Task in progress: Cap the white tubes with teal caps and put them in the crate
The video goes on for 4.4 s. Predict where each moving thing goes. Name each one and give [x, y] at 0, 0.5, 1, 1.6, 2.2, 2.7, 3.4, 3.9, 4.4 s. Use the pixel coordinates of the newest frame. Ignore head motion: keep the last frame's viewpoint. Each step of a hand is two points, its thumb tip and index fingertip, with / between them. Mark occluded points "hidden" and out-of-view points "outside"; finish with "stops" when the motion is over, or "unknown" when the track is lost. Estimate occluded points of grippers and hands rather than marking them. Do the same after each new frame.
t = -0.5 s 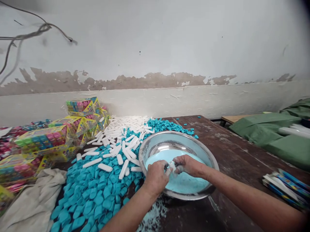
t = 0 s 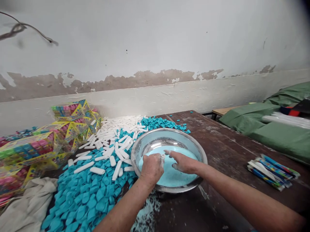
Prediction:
white tube: [162, 160] [106, 198] outside outside outside outside outside outside outside
teal cap: hidden hidden hidden [115, 221] outside outside outside outside [108, 222]
left hand: [163, 159]/[162, 164] [108, 194]/[111, 193] outside outside/[111, 225] outside outside outside outside [108, 226]/outside
right hand: [174, 171]/[161, 164] [157, 196]/[154, 197] [123, 217]/[122, 212] [120, 223]/[115, 220] outside outside [116, 201]/[114, 206] [110, 206]/[111, 207] [112, 223]/[110, 219]

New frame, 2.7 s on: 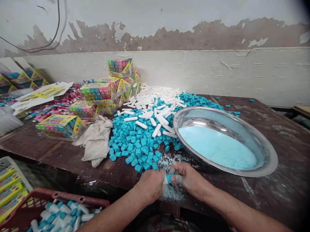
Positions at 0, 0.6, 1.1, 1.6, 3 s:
white tube: [165, 180] [129, 167] [131, 166] [150, 166] outside
teal cap: [170, 179] [133, 161] [135, 161] [155, 162] [54, 227]
left hand: [162, 184]/[163, 178] [135, 163]/[133, 165] [139, 162]/[139, 165] [156, 164]/[154, 169] outside/[54, 230]
right hand: [171, 180]/[174, 178] [158, 151]/[156, 154] [153, 152]/[154, 154] [158, 164]/[156, 161] unknown

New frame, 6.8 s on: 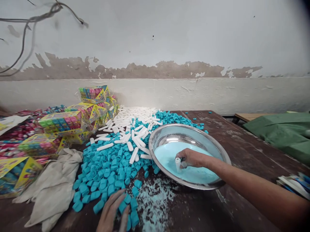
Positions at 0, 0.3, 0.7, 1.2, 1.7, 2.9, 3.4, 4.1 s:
white tube: [178, 164] [186, 161] [173, 162] [152, 163] [105, 214] [129, 207] [140, 209] [145, 206]
right hand: [182, 167]/[181, 166] [190, 165]/[188, 165] [198, 163]/[185, 152] [187, 159]/[181, 153] [130, 216]/[128, 217] [146, 199]/[148, 198] [149, 193]/[151, 193] [149, 202]/[153, 201]

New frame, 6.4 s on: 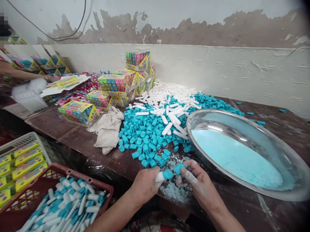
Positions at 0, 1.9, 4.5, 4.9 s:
white tube: hidden [175, 137] hidden [220, 152]
left hand: [162, 179]/[158, 178] [172, 141]/[170, 142] unknown

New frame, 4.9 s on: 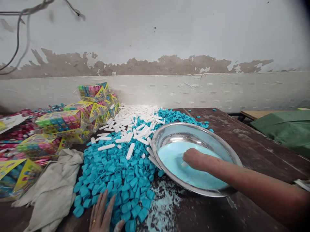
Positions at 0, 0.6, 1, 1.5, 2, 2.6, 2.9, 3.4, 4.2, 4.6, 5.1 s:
white tube: [185, 164] [185, 161] [191, 162] [179, 166] [108, 213] [110, 213] [106, 218] [103, 217] [135, 207] [140, 212] [142, 215]
teal cap: hidden hidden hidden hidden hidden hidden hidden hidden [143, 197] [147, 201] [149, 203]
left hand: [115, 214]/[114, 197] [164, 189]/[166, 176] [190, 163]/[188, 163] [180, 162]/[179, 167] [111, 205]/[114, 206] [111, 209]/[117, 211] [107, 212]/[115, 213] [103, 213]/[113, 208] [137, 203]/[140, 195] [140, 210]/[145, 201] [143, 214]/[147, 208]
right hand: [187, 165]/[187, 170] [192, 168]/[190, 168] [199, 167]/[191, 165] [190, 162]/[190, 165] unknown

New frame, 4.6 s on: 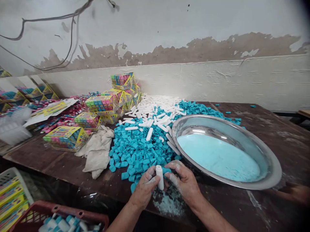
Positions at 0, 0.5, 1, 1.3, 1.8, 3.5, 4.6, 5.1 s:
white tube: [160, 177] [162, 179] [166, 188] [166, 195] [178, 205] hidden hidden hidden
teal cap: [167, 171] [169, 173] [175, 182] [176, 192] [185, 200] hidden hidden hidden
left hand: [161, 175]/[164, 171] [163, 178]/[166, 176] [168, 192]/[168, 191] [168, 196]/[168, 196] [177, 199]/[179, 197] unknown
right hand: [168, 173]/[165, 169] [171, 174]/[169, 172] [176, 185]/[174, 184] [178, 195]/[180, 193] [189, 207]/[191, 205] outside/[294, 197] [308, 211]/outside [294, 198]/[274, 187]

